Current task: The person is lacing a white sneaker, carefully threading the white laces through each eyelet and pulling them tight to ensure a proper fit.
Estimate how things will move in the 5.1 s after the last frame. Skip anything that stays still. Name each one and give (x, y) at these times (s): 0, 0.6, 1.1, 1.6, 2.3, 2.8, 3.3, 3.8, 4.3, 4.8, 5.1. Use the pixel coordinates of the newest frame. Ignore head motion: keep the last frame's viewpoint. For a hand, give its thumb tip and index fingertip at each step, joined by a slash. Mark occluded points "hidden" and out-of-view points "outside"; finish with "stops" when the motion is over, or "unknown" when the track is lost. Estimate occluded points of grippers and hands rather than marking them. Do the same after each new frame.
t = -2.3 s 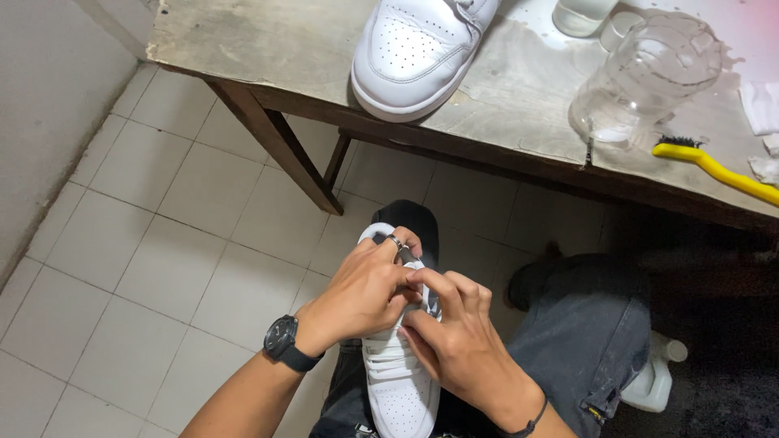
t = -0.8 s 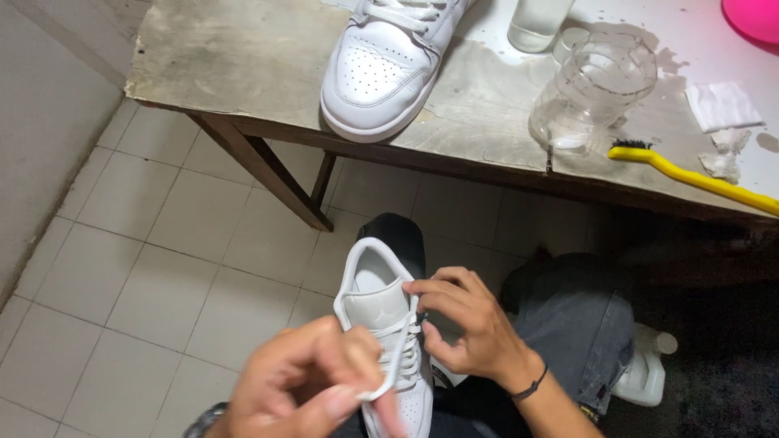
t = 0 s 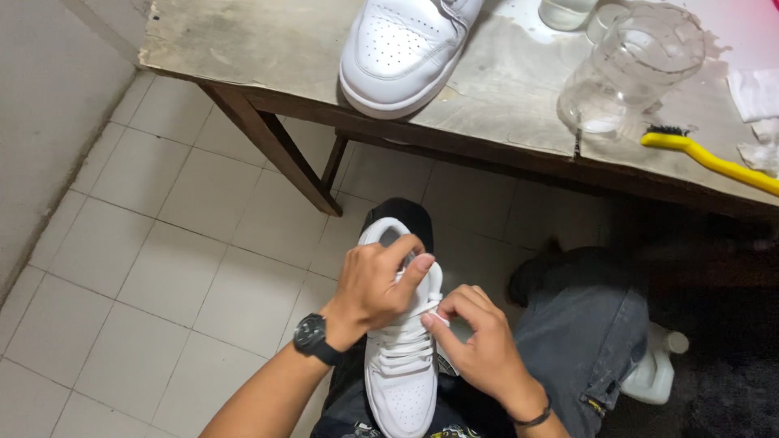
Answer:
white sneaker: (400, 331) (418, 326) (430, 324) (430, 325) (427, 325) (417, 324) (406, 329) stops
white shoelace: (405, 337) (443, 326) (471, 320) (467, 329) (461, 323) (434, 331) (413, 326) (411, 327) (409, 326) (404, 327) (405, 333)
left hand: (426, 258)/(420, 261) (416, 304)/(458, 268) (447, 333)/(475, 296) (455, 334)/(476, 289) (448, 315)/(471, 288) (418, 300)/(425, 293) (381, 327)/(375, 305) (378, 337)/(373, 340) (374, 326)/(376, 322) (376, 315)/(371, 301) (407, 275)/(413, 270)
right hand: (426, 317)/(444, 329) (647, 368)/(635, 400) (563, 350)/(566, 338) (475, 314)/(474, 325) (452, 301)/(476, 318) (439, 300)/(426, 295) (492, 283)/(485, 278) (493, 293)/(487, 304) (471, 283)/(463, 300) (431, 314)/(438, 308) (440, 307)/(440, 302)

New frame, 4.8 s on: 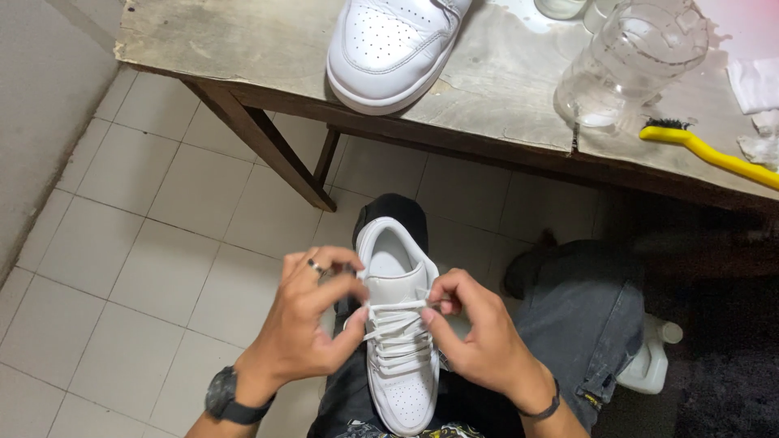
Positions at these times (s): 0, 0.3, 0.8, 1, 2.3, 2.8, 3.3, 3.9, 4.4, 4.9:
white shoelace: (398, 326) (399, 332) (391, 328) (398, 326) (400, 338) (393, 339) (388, 340) (398, 338) (406, 326) (408, 340)
left hand: (369, 315)/(364, 301) (400, 274)/(406, 268) (385, 284)/(362, 294) (408, 282)/(388, 288) (411, 287)/(411, 280) (410, 276)/(411, 282) (412, 279)/(411, 283) (406, 283)/(404, 288) (372, 302)/(365, 314) (427, 287)/(441, 263)
right hand: (426, 312)/(432, 306) (434, 305)/(434, 300) (505, 299)/(504, 314) (541, 267)/(542, 297) (430, 288)/(438, 262) (403, 330)/(413, 303) (395, 312)/(408, 293) (437, 298)/(441, 307) (435, 296)/(434, 293) (424, 309)/(437, 262)

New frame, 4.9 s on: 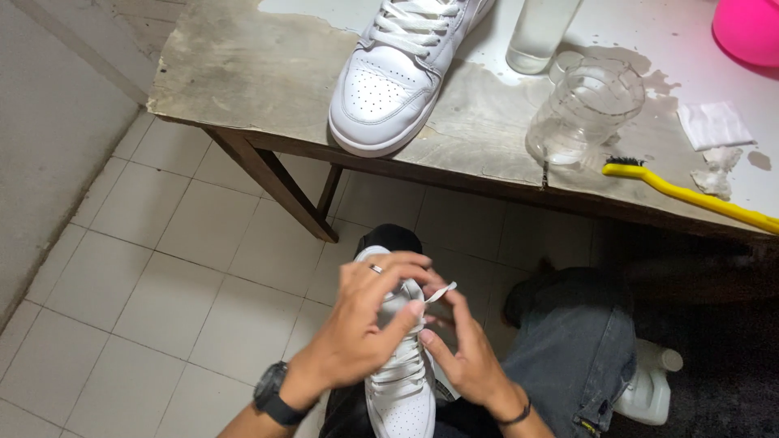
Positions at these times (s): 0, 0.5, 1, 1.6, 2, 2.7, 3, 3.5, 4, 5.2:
white sneaker: (397, 348) (390, 348) (408, 340) (415, 340) (416, 341) (412, 341) (407, 339) (401, 343) (399, 345) (387, 348)
white shoelace: (400, 358) (395, 350) (439, 338) (449, 338) (449, 340) (448, 339) (432, 343) (416, 350) (409, 345) (394, 350)
left hand: (417, 308)/(430, 286) (373, 352)/(396, 284) (440, 338)/(443, 306) (456, 343)/(454, 294) (457, 335)/(454, 292) (454, 338)/(450, 294) (418, 312)/(428, 306) (391, 315)/(402, 317) (384, 341)/(385, 339) (381, 318)/(397, 314)
right hand: (418, 332)/(430, 287) (419, 324)/(426, 348) (569, 335)/(561, 363) (460, 320)/(458, 315) (456, 317)/(462, 336) (443, 310)/(462, 327) (440, 304)/(440, 299) (405, 315)/(403, 314) (447, 307)/(448, 303) (427, 330)/(437, 331)

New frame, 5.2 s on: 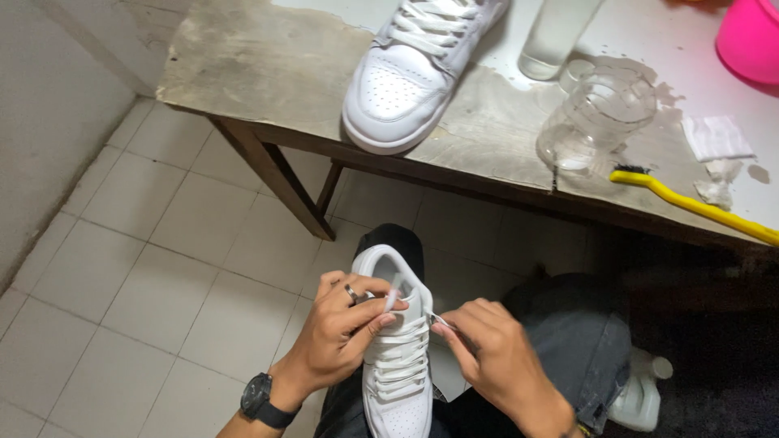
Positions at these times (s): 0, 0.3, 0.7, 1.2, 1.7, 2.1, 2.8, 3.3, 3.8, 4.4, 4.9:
white shoelace: (400, 348) (398, 353) (391, 361) (390, 356) (397, 353) (398, 342) (393, 349) (386, 358) stops
left hand: (391, 315)/(406, 311) (393, 316)/(406, 309) (377, 303)/(395, 294) (380, 295)/(396, 285) (383, 286)/(398, 276) (391, 388)/(386, 380) (380, 387)/(374, 379) (361, 390)/(355, 390) (379, 382)/(367, 382) (365, 379)/(365, 370) (373, 368)/(366, 369)
right hand: (434, 329)/(443, 330) (430, 319)/(427, 305) (401, 328)/(400, 322) (392, 306)/(390, 304) (410, 291)/(408, 292) (432, 371)/(431, 360) (410, 380)/(417, 379) (413, 384)/(422, 384) (401, 373)/(409, 374) (418, 367)/(419, 358) (405, 361)/(411, 359)

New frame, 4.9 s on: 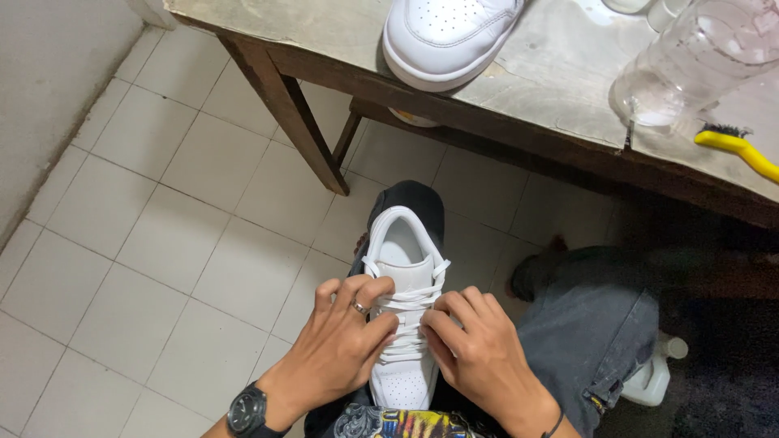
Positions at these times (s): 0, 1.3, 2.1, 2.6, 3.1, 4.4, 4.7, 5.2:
left hand: (391, 328)/(383, 327) (356, 316)/(355, 315) (379, 323)/(368, 318) (394, 308)/(386, 300) (371, 318)/(367, 302) (364, 295)/(356, 292) (383, 311)/(371, 286) (374, 305)/(361, 298)
right hand: (424, 323)/(430, 322) (450, 312)/(452, 306) (443, 311)/(449, 303) (428, 302)/(437, 294) (447, 311)/(448, 291) (460, 294)/(460, 290) (429, 305)/(440, 280) (461, 285)/(457, 275)

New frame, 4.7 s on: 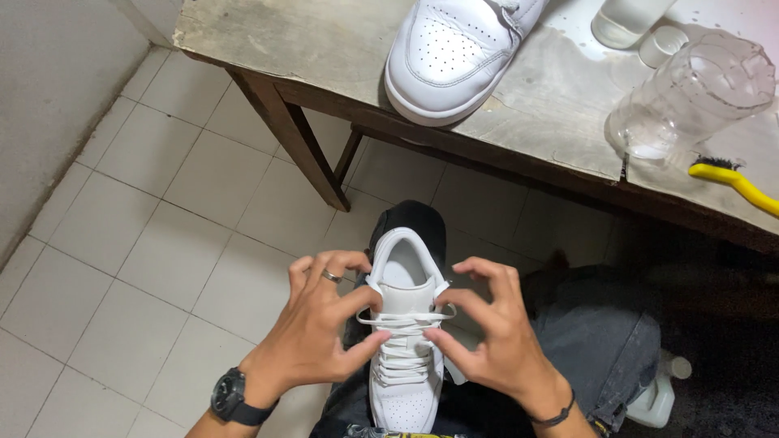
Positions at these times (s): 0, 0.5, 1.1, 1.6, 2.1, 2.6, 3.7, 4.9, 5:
white sneaker: (407, 332) (404, 332) (407, 336) (409, 337) (404, 340) (406, 340) (407, 364) (416, 350) (415, 346)
white shoelace: (407, 339) (403, 338) (419, 339) (405, 342) (401, 343) (409, 332) (419, 382) (419, 367) (417, 367)
left hand: (384, 334)/(372, 310) (376, 329)/(363, 322) (443, 345)/(436, 283) (394, 340)/(395, 232) (395, 351)/(402, 241) (397, 337)/(396, 250) (434, 330)/(442, 324) (430, 311)/(427, 297) (435, 316)/(426, 309)
right hand: (430, 328)/(440, 303) (461, 308)/(458, 298) (460, 286)/(468, 317) (406, 291)/(412, 276) (380, 282)/(385, 290) (465, 266)/(461, 275) (445, 323)/(479, 332) (455, 223)/(460, 247) (448, 230)/(461, 256)

